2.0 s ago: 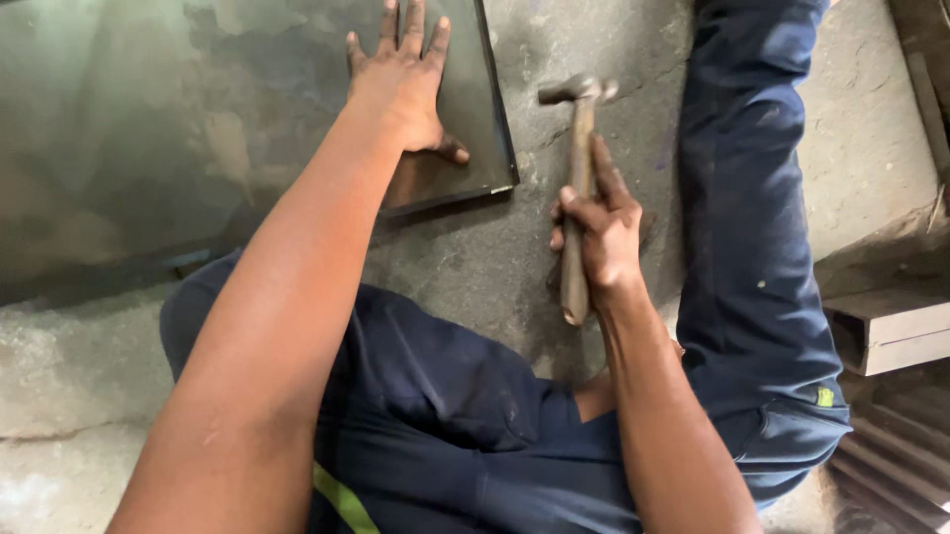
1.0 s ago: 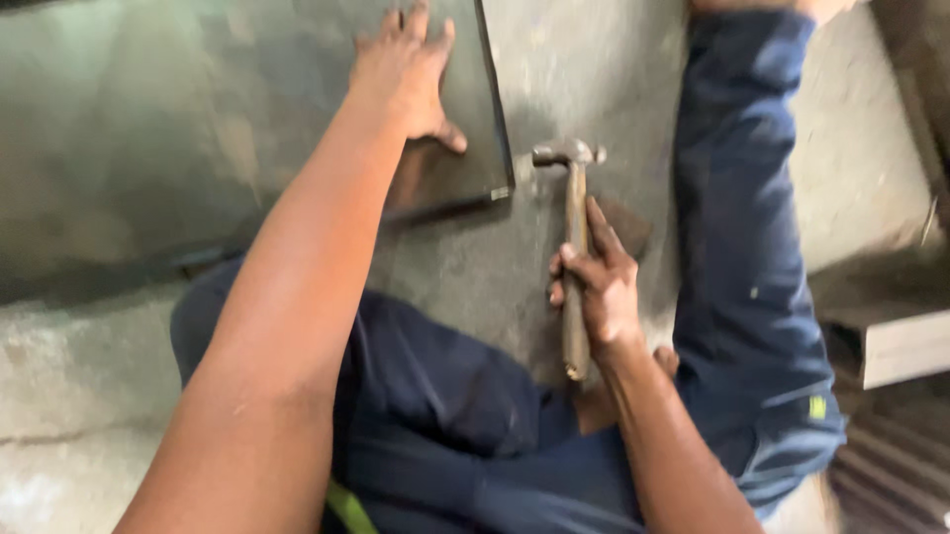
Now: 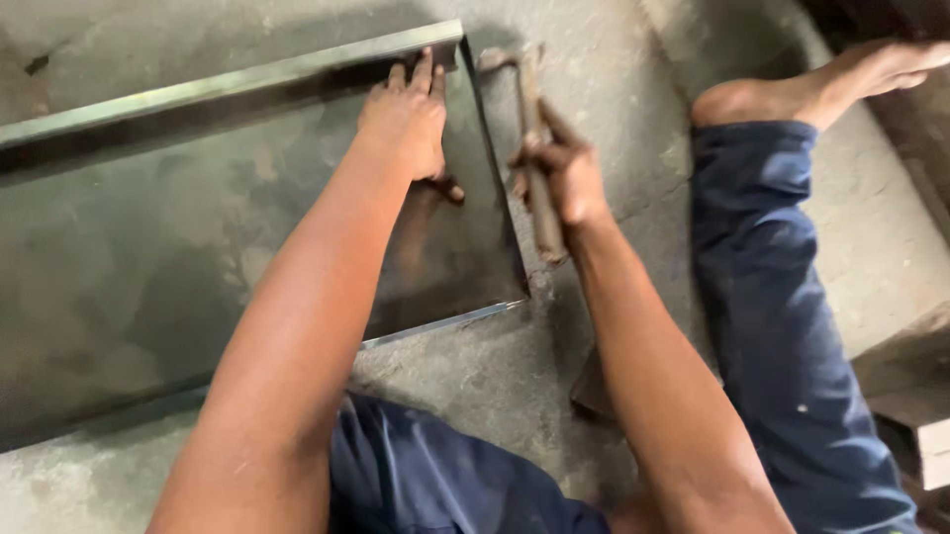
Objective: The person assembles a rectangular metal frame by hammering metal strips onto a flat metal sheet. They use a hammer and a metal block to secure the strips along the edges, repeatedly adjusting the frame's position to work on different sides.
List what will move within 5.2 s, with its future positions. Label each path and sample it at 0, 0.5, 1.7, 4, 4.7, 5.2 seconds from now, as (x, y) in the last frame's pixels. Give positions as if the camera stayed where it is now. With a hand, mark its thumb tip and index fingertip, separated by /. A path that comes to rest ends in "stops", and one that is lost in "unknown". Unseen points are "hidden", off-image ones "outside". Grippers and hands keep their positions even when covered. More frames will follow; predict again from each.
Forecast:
ball-peen hammer with wooden handle: (534, 136) (537, 138) (516, 175) (580, 267) (507, 288) (484, 251)
rectangular sheet-metal panel with folded edges: (208, 245) (240, 254) (249, 241) hidden (224, 263) (194, 260)
left hand: (455, 205)/(437, 69) (454, 212)/(431, 80) (459, 206)/(433, 100) unknown
right hand: (534, 151)/(539, 113) (532, 126)/(540, 92) (527, 224)/(518, 170) (581, 288)/(583, 239) (514, 343)/(480, 275) (496, 306)/(475, 241)

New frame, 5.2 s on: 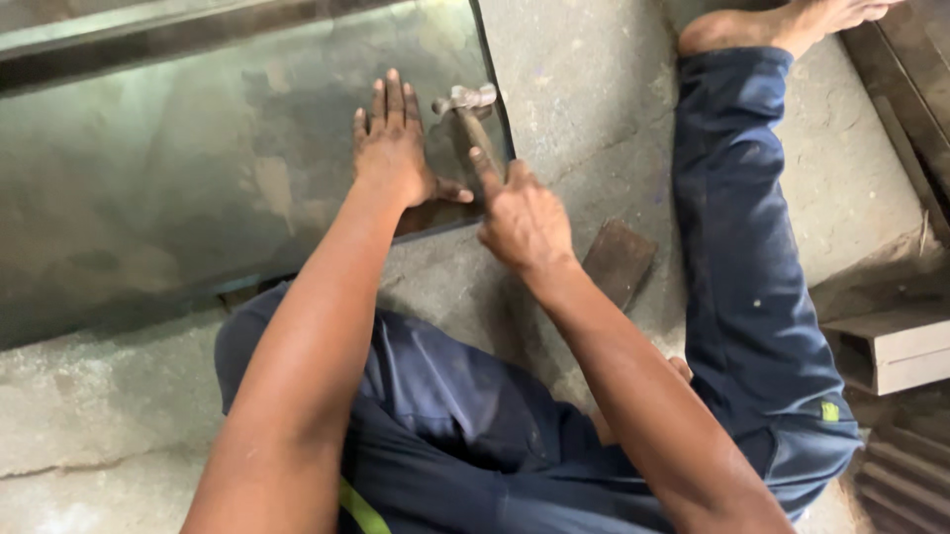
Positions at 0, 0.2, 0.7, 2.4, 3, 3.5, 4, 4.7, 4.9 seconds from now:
ball-peen hammer with wooden handle: (484, 160) (480, 132) (465, 65) (581, 138) (550, 154) (535, 169) (527, 151) (501, 112) (496, 85)
rectangular sheet-metal panel with folded edges: (208, 156) (196, 159) (193, 144) hidden (222, 167) (222, 171) (220, 176) (198, 151) (184, 145)
left hand: (465, 204)/(402, 85) (462, 205)/(403, 89) (462, 195)/(430, 99) unknown
right hand: (494, 215)/(476, 149) (468, 190)/(467, 119) (465, 114)/(463, 53) (578, 138)/(581, 107) (546, 169)/(556, 130) (537, 186)/(552, 145) (521, 173)/(540, 129) (500, 135)/(520, 87) (498, 103)/(518, 55)

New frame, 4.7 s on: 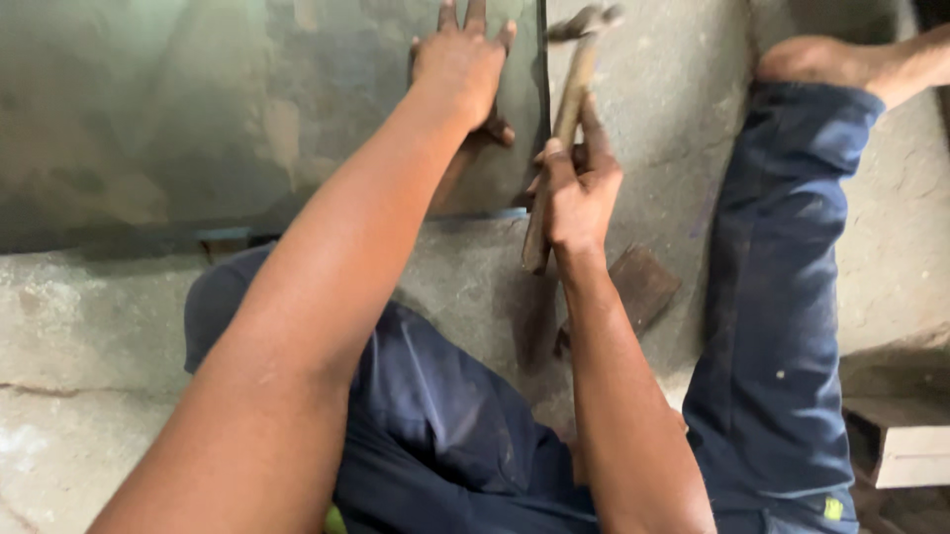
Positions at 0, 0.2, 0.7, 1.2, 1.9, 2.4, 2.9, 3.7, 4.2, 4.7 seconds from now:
ball-peen hammer with wooden handle: (566, 122) (566, 89) (579, 28) (573, 38) (566, 77) (589, 166) (613, 202) (601, 209) (610, 278) (589, 301)
rectangular sheet-metal panel with folded edges: (223, 96) (207, 87) (204, 76) (241, 65) (296, 83) (276, 91) (257, 99) (247, 89) (237, 81) (63, 75)
right hand: (559, 148)/(593, 97) (564, 111)/(598, 61) (560, 48)/outside (574, 43)/(603, 1) (577, 60)/(609, 19) (600, 172)/(617, 126) (612, 213)/(629, 166) (608, 228)/(628, 178) (606, 292)/(624, 243) (595, 300)/(594, 254)

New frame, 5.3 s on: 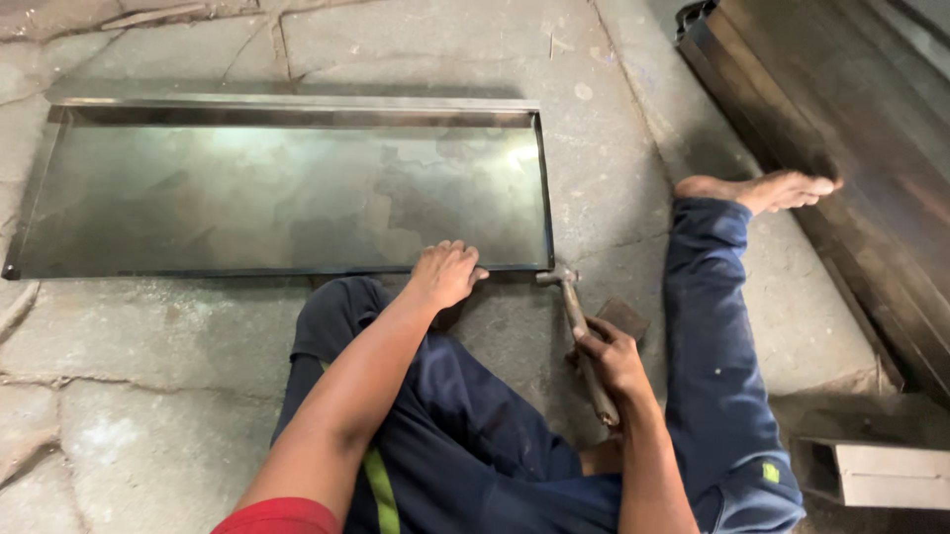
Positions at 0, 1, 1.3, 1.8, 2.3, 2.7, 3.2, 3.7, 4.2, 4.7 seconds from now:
ball-peen hammer with wooden handle: (582, 334) (576, 337) (580, 327) (589, 334) (618, 291) (574, 114) (537, 43) (565, 37) (566, 83) (602, 113)
rectangular sheet-metal panel with folded edges: (285, 188) (319, 223) (383, 217) (446, 199) (467, 136) (435, 151) (437, 148) (438, 143) (435, 150) (444, 121)
left hand: (484, 267)/(465, 254) (414, 252)/(380, 254) (461, 281)/(429, 264) (500, 313)/(501, 263) (476, 203)/(470, 179) (498, 129)/(494, 58) (493, 123)/(491, 75) (494, 127)/(501, 60) (493, 128)/(499, 60) (501, 164)/(497, 99)
right hand: (575, 326)/(576, 315) (566, 331)/(574, 315) (571, 323)/(579, 310) (588, 342)/(587, 325) (602, 308)/(623, 274) (565, 138)/(581, 110) (531, 51)/(544, 37) (554, 50)/(574, 39) (556, 91)/(572, 78) (584, 140)/(611, 120)

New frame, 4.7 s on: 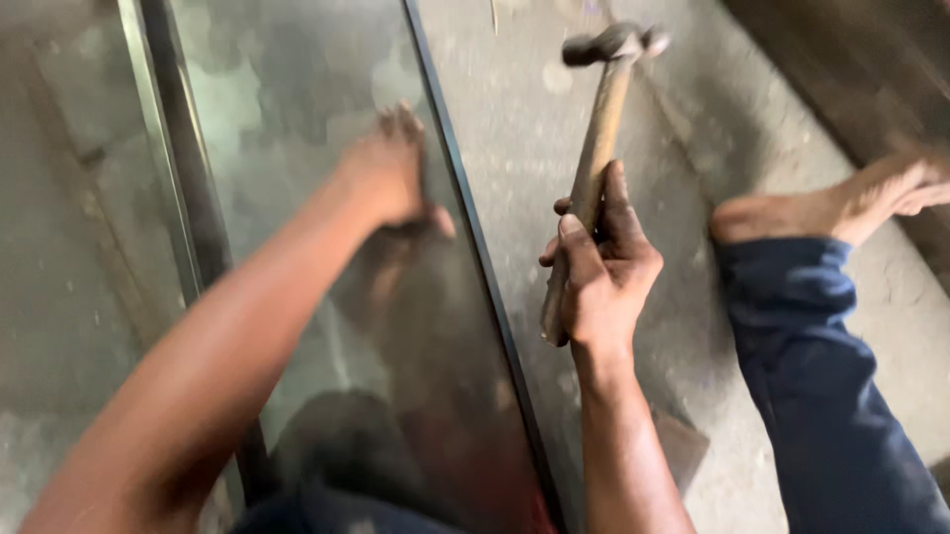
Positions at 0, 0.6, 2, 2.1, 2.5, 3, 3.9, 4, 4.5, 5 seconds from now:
ball-peen hammer with wooden handle: (592, 166) outside outside outside outside outside outside outside outside outside
rectangular sheet-metal panel with folded edges: (334, 178) (323, 262) (331, 371) (331, 380) (337, 366) (290, 242) (178, 323) (134, 355) (98, 277) (125, 391)
left hand: (440, 230)/(409, 119) (460, 361)/(426, 231) (474, 387)/(423, 330) (468, 385)/(423, 343) (471, 395)/(431, 316) (469, 428)/(435, 291) (390, 400)/(348, 376) (339, 409)/(290, 387) (297, 324)/(273, 299) outside
right hand: (569, 226)/(608, 171) (553, 408)/(583, 349) outside/(596, 479) outside/(627, 489) outside/(608, 524) outside/(588, 474) (623, 522)/(636, 460) (623, 520)/(637, 461) (611, 501)/(632, 443) (623, 510)/(627, 460)

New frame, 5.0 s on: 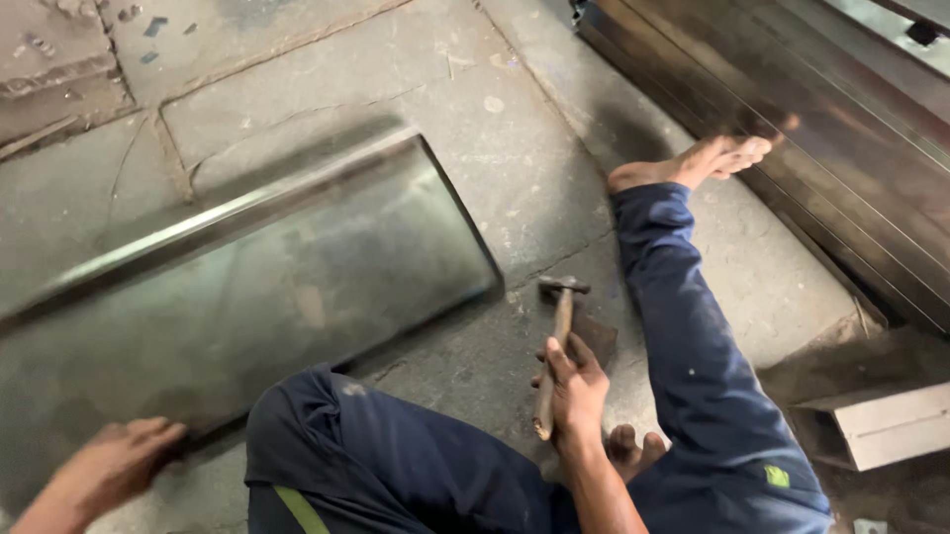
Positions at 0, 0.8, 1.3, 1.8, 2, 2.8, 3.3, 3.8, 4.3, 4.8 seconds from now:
ball-peen hammer with wooden handle: (558, 346) (537, 412) stops
rectangular sheet-metal panel with folded edges: (223, 311) (173, 338) (210, 25) (222, 259) (275, 270) (320, 250) (210, 285) (264, 254) (305, 239) (274, 248)
left hand: (173, 463)/(190, 415) (397, 349)/(382, 336) (62, 148)/outside (37, 366)/(100, 339) (184, 332)/(189, 341) (33, 216)/(8, 234) (284, 265)/(172, 181) (308, 230)/(202, 175) (317, 237)/(216, 188) (328, 226)/(229, 163)
right hand: (553, 346)/(562, 336) (552, 359)/(562, 348) (479, 220)/(565, 101) (309, 258)/(353, 159) (351, 256)/(379, 182) (395, 198)/(411, 101) (298, 248)/(282, 147) (470, 162)/(519, 39) (530, 154)/(593, 44) (434, 189)/(462, 88)

